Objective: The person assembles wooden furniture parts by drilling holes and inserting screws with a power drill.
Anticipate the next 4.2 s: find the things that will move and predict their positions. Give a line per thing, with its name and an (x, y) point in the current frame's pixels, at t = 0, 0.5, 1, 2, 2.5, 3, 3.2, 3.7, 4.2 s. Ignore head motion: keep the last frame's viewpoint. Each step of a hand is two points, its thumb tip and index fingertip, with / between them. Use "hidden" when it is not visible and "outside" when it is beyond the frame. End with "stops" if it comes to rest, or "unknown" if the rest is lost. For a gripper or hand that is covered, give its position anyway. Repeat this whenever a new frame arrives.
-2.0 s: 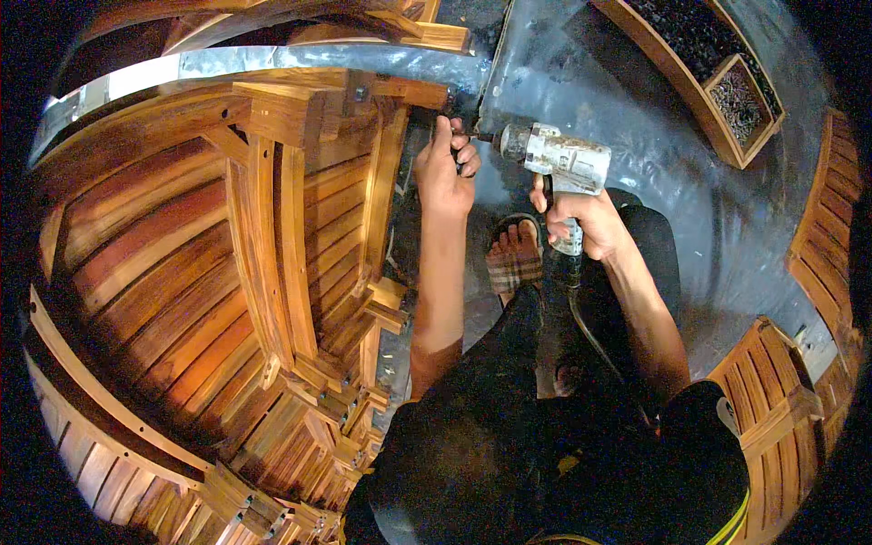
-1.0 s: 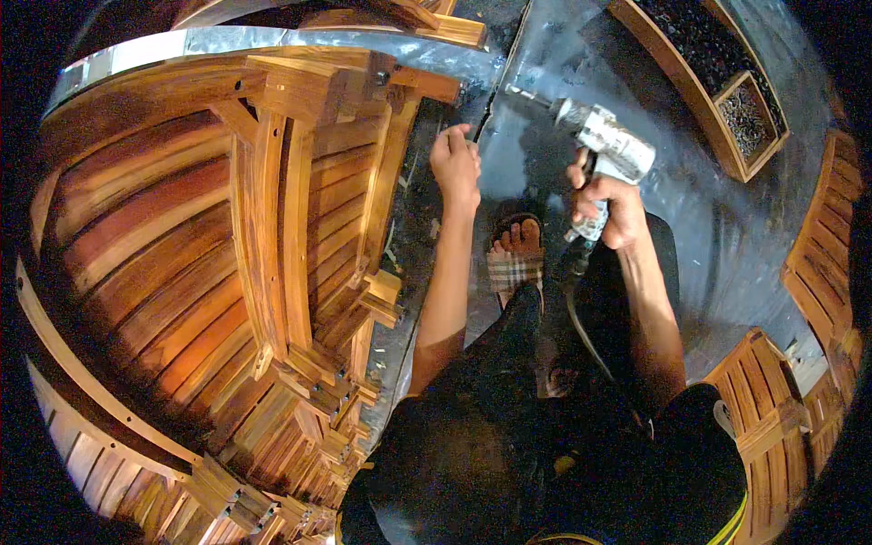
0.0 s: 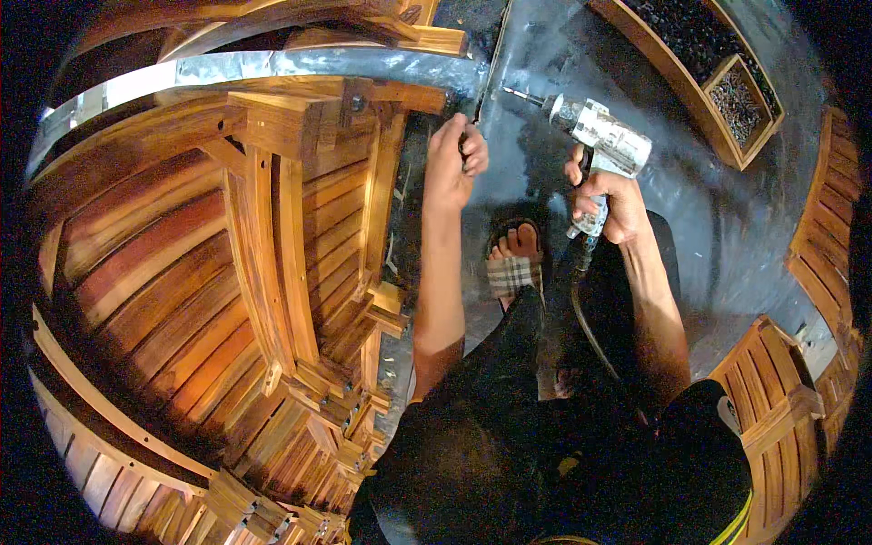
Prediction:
silver pneumatic drill: (599, 136) (587, 143) (588, 144) (585, 148) (584, 151) (577, 153) (572, 153) (573, 155) (580, 173)
handful of black plastic caps: (463, 147) (474, 136) (492, 137) (448, 150) (445, 153) (454, 151) (457, 150) (452, 157) (442, 175)
left hand: (460, 116)/(471, 125) (468, 97)/(480, 100) (464, 100)/(481, 119) (420, 117)/(447, 109) (413, 114)/(444, 106) (434, 106)/(459, 107) (441, 106)/(466, 111) (431, 114)/(457, 113) (398, 123)/(431, 117)
right hand: (589, 189)/(579, 161) (577, 200)/(564, 171) (574, 201)/(561, 172) (576, 205)/(560, 177) (573, 209)/(557, 182) (569, 214)/(552, 184) (567, 215)/(550, 181) (565, 219)/(549, 187) (561, 237)/(546, 214)

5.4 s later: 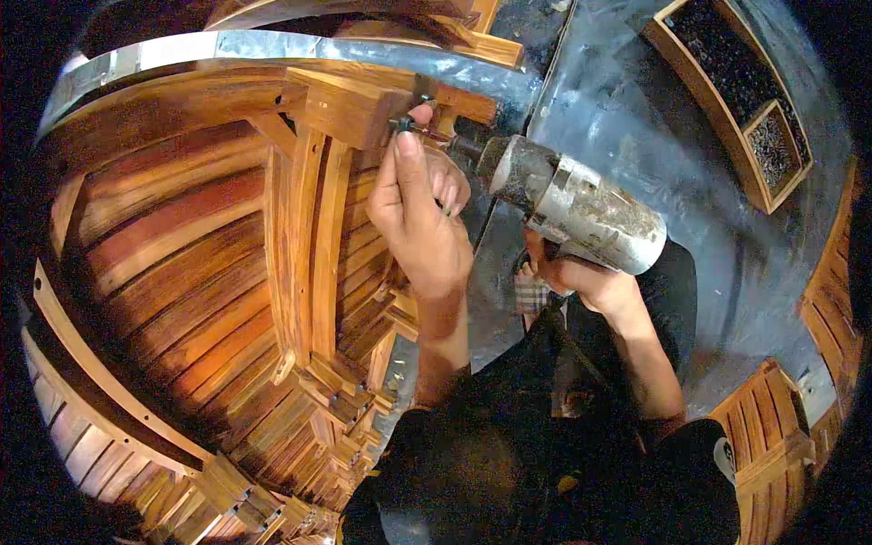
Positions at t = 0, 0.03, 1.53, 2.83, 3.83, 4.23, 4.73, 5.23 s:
silver pneumatic drill: (583, 211) (582, 212) (577, 211) (617, 339) (661, 242) (654, 258) (644, 268) (621, 267)
handful of black plastic caps: hidden hidden (472, 262) hidden hidden (382, 189) (364, 225) (340, 239)
black plastic foot cap: (403, 125) (403, 125) (374, 141) stops
left hand: (404, 139)/(429, 115) (403, 141)/(427, 117) (466, 227)/(482, 225) (391, 228)/(438, 239) (165, 178)/(255, 80) (355, 146)/(375, 134) (289, 169)/(359, 146) (265, 164)/(347, 156)
right hand: (552, 273)/(534, 231) (550, 274)/(533, 232) (541, 272)/(536, 245) (577, 388)/(569, 361) (559, 348)/(553, 270) (580, 328)/(578, 293) (580, 311)/(573, 283) (581, 317)/(569, 295)

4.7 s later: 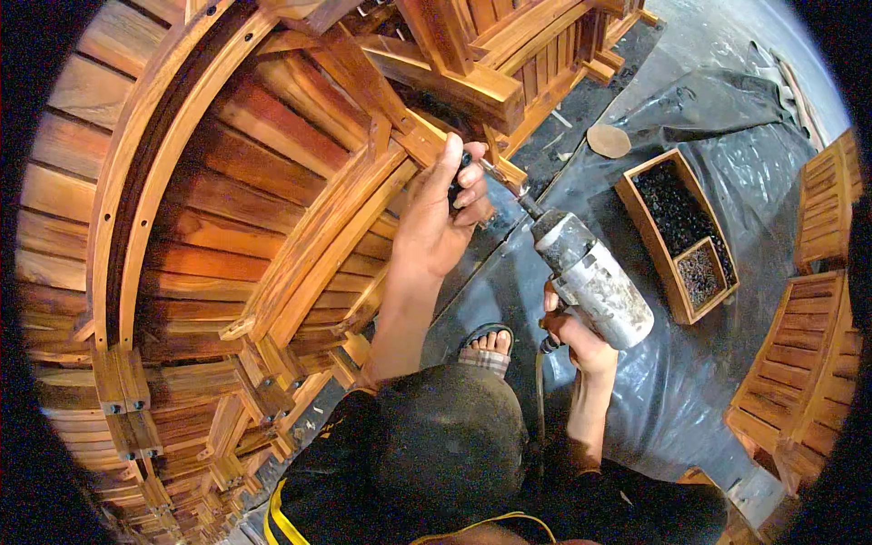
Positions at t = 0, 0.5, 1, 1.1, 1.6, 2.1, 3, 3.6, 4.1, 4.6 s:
silver pneumatic drill: (593, 282) (593, 302) hidden hidden (318, 98) (384, 68) (513, 38) (490, 38) (498, 29) (668, 191)
handful of black plastic caps: (456, 191) (452, 184) hidden hidden hidden hidden hidden hidden hidden (506, 275)
left hand: (446, 140)/(479, 153) (454, 125)/(482, 149) (416, 73)/(456, 93) (404, 55)/(453, 72) (340, 12)/outside unknown
right hand: (546, 314)/(547, 288) (547, 318)/(544, 291) (543, 301)/(539, 277) (538, 289)/(534, 263) (520, 234)/(511, 194) (528, 225)/(516, 181) (562, 208)/(547, 152) (525, 207)/(519, 157) (491, 193)/(504, 143) (600, 290)/(605, 262)

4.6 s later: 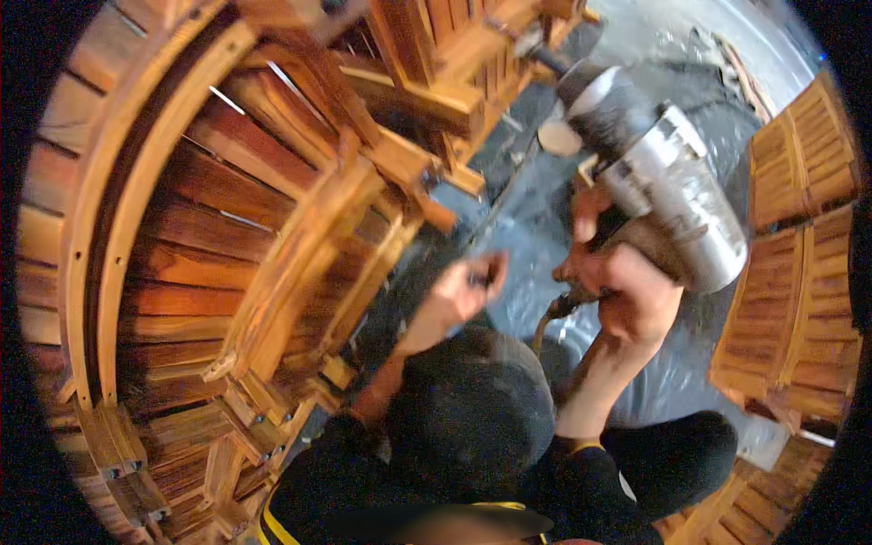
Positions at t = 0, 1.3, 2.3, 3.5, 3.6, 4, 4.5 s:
silver pneumatic drill: (661, 184) (624, 282) (609, 305) stops
handful of black plastic caps: (480, 278) (508, 263) (536, 278) (582, 254) (578, 258) (571, 262) (560, 262)
left hand: (485, 260)/(497, 251) (520, 245)/(533, 246) (546, 262)/(558, 268) (587, 234)/(596, 242) (584, 238)/(589, 244) (581, 241)/(582, 248) (572, 239)/(579, 251)
right hand: (592, 273)/(593, 249) (569, 295)/(563, 297) (641, 235)/(644, 246) (639, 226)/(622, 241) (631, 227)/(614, 242) (613, 228)/(592, 249) (622, 259)/(626, 273)

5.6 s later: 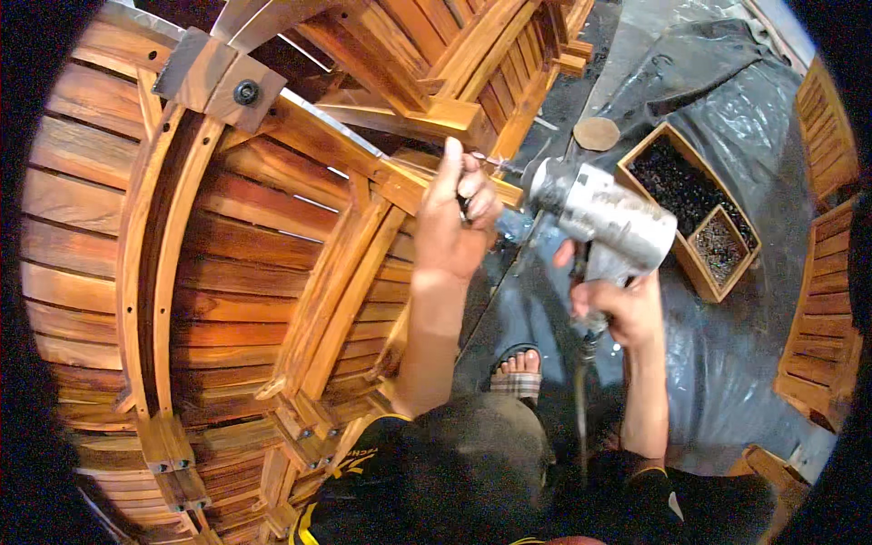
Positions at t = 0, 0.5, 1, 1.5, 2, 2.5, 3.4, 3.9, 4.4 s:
silver pneumatic drill: (606, 218) (585, 272) (618, 266) (621, 269) (623, 273) (615, 276) (604, 272) (577, 212) (484, 91)
handful of black plastic caps: (465, 206) (476, 210) (497, 221) (513, 230) (489, 211) (487, 217) (464, 215) (384, 178) (268, 131)
left hand: (444, 145)/(475, 160) (460, 150)/(484, 170) (490, 155)/(523, 164) (511, 203)/(528, 200) (475, 169)/(499, 176) (475, 163)/(503, 170) (443, 152)/(476, 158) (289, 87)/(348, 64) (213, 88)/(240, 40)
right hand: (576, 294)/(578, 226) (551, 323)/(556, 289) (570, 323)/(572, 288) (578, 321)/(582, 282) (586, 325)/(589, 273) (582, 332)/(584, 289) (563, 334)/(572, 300) (513, 303)/(520, 256) (449, 206)/(437, 165)

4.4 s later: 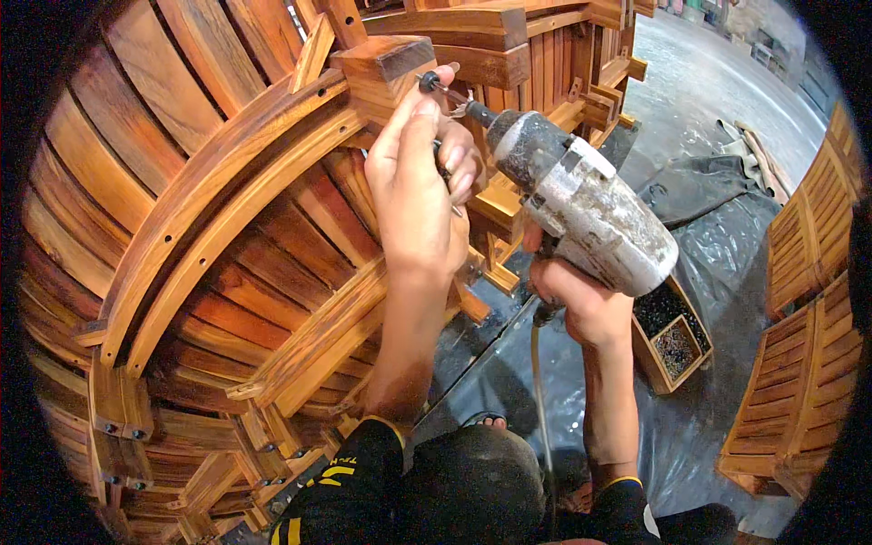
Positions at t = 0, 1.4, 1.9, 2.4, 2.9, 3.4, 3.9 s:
silver pneumatic drill: (589, 204) (643, 155) (636, 154) (626, 153) (611, 152) (610, 149) (613, 160)
left hand: (421, 100)/(450, 79) (513, 346)/(530, 348) (513, 390)/(526, 389) (517, 387)/(530, 388) (505, 381)/(517, 382) (496, 366)/(509, 369) (497, 384)/(498, 395)
right hand: (535, 266)/(533, 237) (603, 264)/(593, 230) (593, 255)/(590, 214) (596, 259)/(602, 229) (569, 236)/(577, 188) (557, 222)/(570, 182) (564, 258)/(575, 242)

